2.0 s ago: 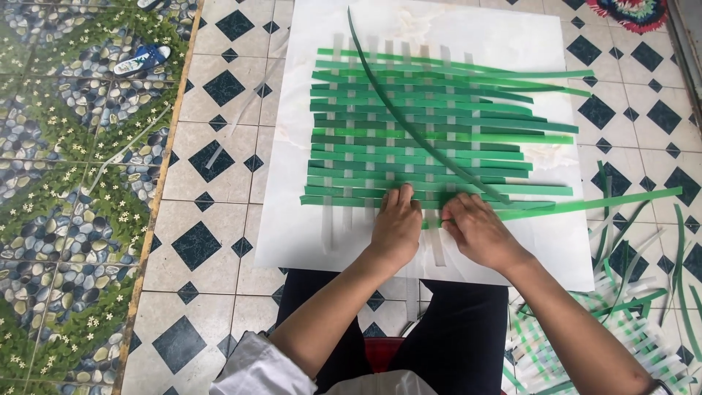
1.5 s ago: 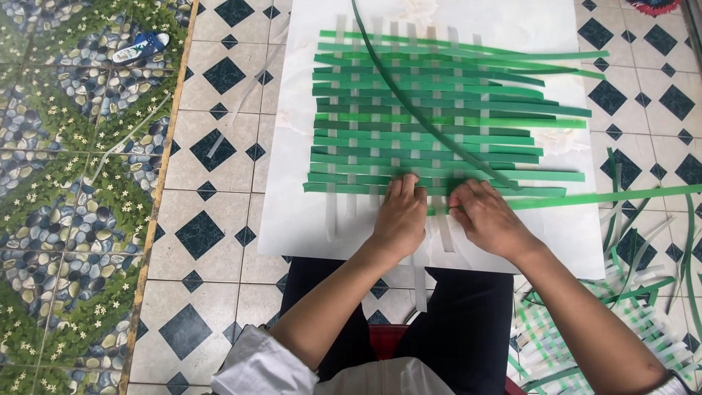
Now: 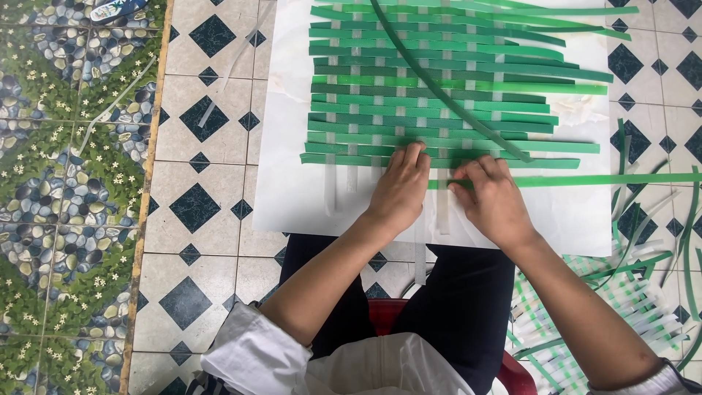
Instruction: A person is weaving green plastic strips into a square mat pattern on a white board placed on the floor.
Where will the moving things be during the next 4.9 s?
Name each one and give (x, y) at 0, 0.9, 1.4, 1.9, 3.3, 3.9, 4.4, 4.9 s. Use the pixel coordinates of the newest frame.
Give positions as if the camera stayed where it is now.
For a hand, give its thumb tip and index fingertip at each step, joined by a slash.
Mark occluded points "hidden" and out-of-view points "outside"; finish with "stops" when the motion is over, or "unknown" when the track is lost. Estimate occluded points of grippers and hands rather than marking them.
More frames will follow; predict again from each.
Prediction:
long bright green plastic strip: (576, 180) (553, 174) (547, 180) (542, 182) (536, 179) (531, 179) (531, 177) (524, 179)
left hand: (408, 189)/(422, 167) (406, 223)/(399, 163) (406, 224)/(400, 168) (411, 217)/(402, 167) (414, 223)/(424, 189) (409, 221)/(409, 182) (380, 200)/(397, 155) (379, 193)/(380, 181)
right hand: (456, 188)/(459, 178) (413, 219)/(423, 189) (411, 215)/(414, 187) (409, 218)/(406, 188) (416, 222)/(432, 186) (412, 224)/(427, 186) (406, 230)/(423, 188) (402, 229)/(419, 184)

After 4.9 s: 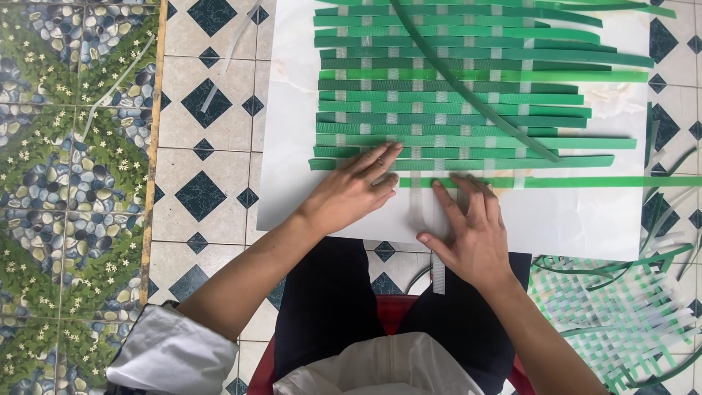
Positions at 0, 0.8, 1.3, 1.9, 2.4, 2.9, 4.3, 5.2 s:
long bright green plastic strip: (552, 182) (570, 189) (570, 190) (581, 190) (572, 189) (571, 187) (556, 187) (556, 186)
left hand: (391, 192)/(391, 180) (376, 181)/(387, 183) (373, 179)/(386, 185) (387, 180)/(391, 187) (379, 185)/(378, 187) (382, 185)/(383, 186) (380, 184)/(374, 188) (384, 182)/(374, 190)

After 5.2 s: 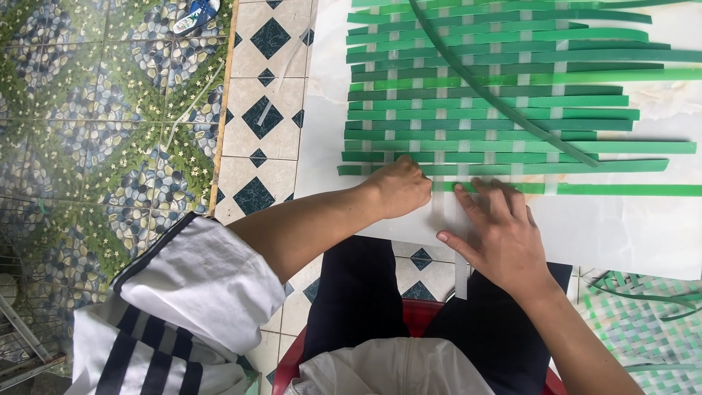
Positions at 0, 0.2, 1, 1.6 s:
long bright green plastic strip: (587, 190) (584, 189) (582, 188) (485, 189)
left hand: (409, 186)/(399, 194) (405, 188)/(400, 190) (422, 185)/(423, 180) (424, 176)/(435, 176)
right hand: (439, 234)/(457, 190) (439, 234)/(457, 191) (443, 232)/(457, 190) (436, 212)/(445, 187)

